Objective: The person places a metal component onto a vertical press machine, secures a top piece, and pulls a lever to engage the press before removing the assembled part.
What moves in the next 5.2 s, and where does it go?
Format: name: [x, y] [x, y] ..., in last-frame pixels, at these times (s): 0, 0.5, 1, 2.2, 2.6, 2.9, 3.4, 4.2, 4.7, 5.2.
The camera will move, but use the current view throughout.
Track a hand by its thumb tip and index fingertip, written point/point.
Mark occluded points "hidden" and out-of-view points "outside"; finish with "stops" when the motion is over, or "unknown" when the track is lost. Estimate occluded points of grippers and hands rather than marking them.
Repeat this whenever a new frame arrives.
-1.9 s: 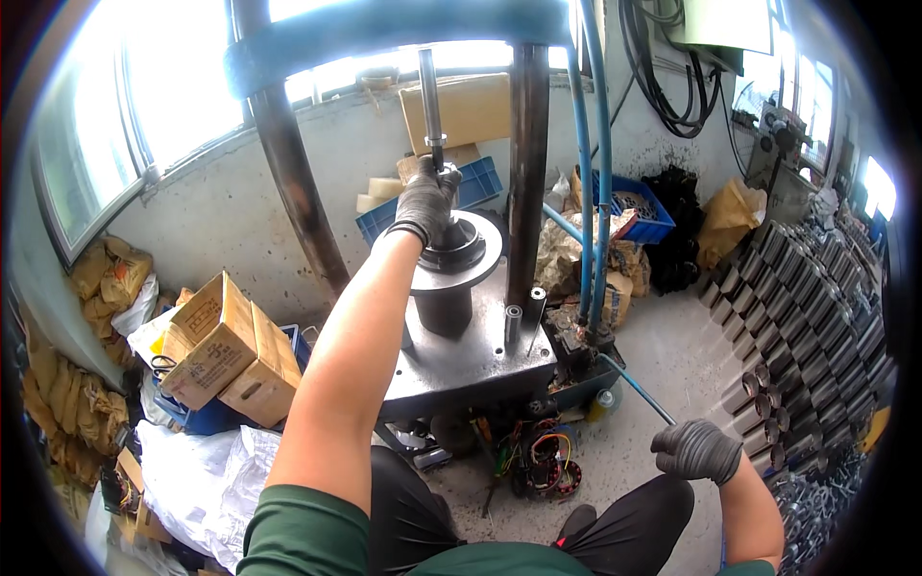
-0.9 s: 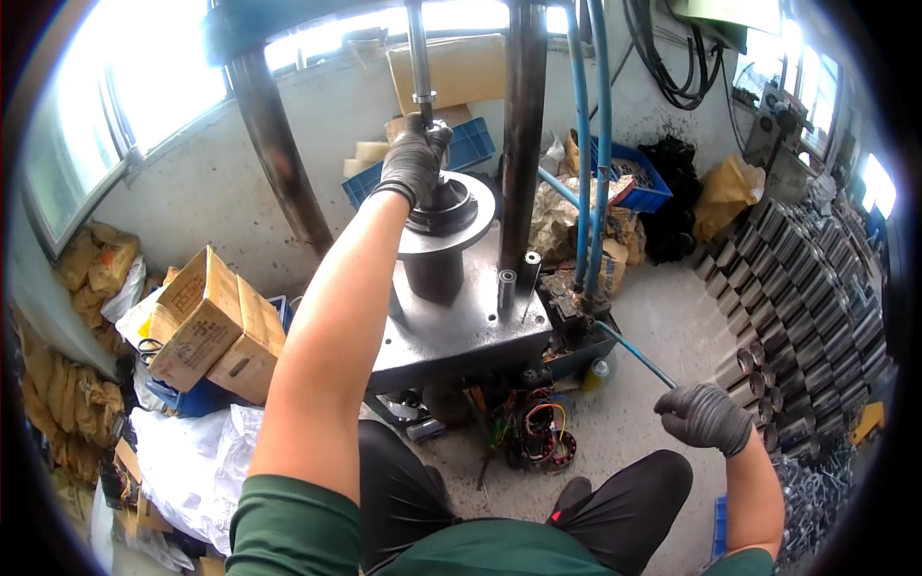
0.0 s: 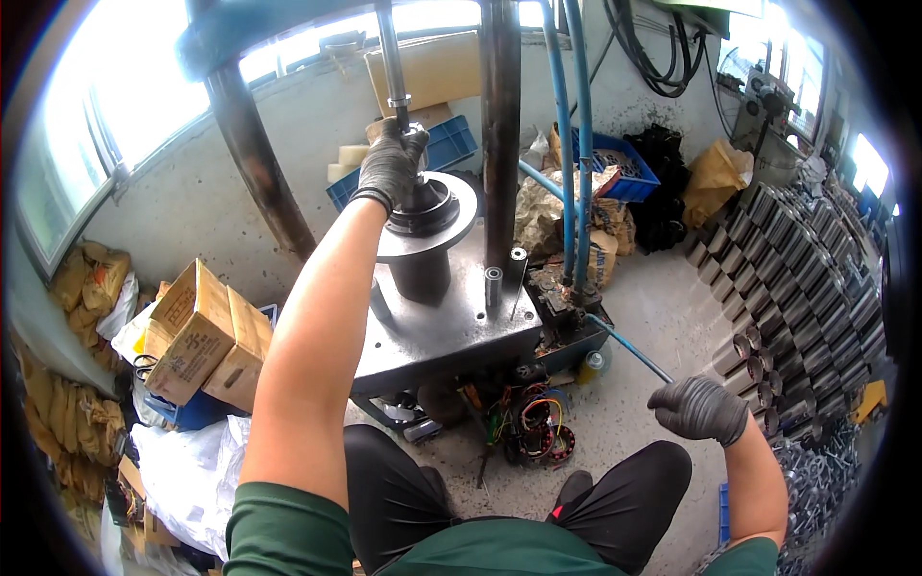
blue press lever with ball knob: [637, 353] [637, 351] [638, 345] [639, 255] [617, 257] [623, 272] [626, 322] [645, 335] stops
steel rotor with shaft: [406, 143] [406, 142] [410, 143] [379, 133] [362, 103] [405, 160] [432, 381] [435, 404] [511, 430] [727, 493]
left hand: [425, 133]/[407, 128] [424, 135]/[405, 130] [425, 131]/[407, 126] [378, 105]/[378, 105] [366, 79]/[369, 75] [396, 129]/[394, 110] [423, 356]/[444, 372] [433, 353]/[451, 373] [506, 376]/[515, 369] [552, 424]/[558, 421]
right hand: [662, 413]/[659, 408] [663, 410]/[655, 403] [666, 381]/[659, 371] [646, 175]/[639, 178] [632, 187]/[629, 172] [630, 192]/[637, 186] [659, 298]/[659, 298] [502, 407]/[488, 411] [544, 398]/[511, 416] [755, 495]/[729, 473]

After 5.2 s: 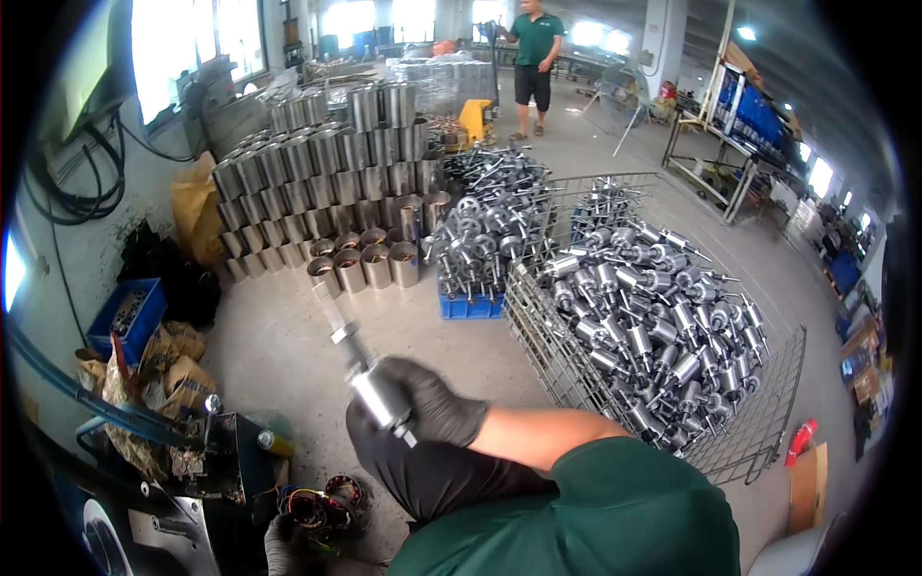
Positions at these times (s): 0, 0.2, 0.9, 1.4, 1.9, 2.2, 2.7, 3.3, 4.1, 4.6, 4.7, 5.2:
steel rotor with shaft: [375, 392] [500, 301] hidden hidden hidden hidden hidden hidden hidden hidden hidden hidden
left hand: [296, 521]/[297, 511] [302, 527]/[305, 514] [317, 535]/[320, 525] outside/[234, 569] outside outside outside outside unknown
right hand: [387, 358]/[357, 381] [504, 289]/[495, 292] [665, 213]/[663, 208] [330, 374]/[323, 374] [312, 464]/[312, 460] [294, 466]/[300, 461] [284, 430]/[289, 425] [293, 455]/[294, 451] [288, 492]/[280, 486] [198, 522]/[181, 519] [182, 522]/[168, 519] [185, 540]/[162, 528]

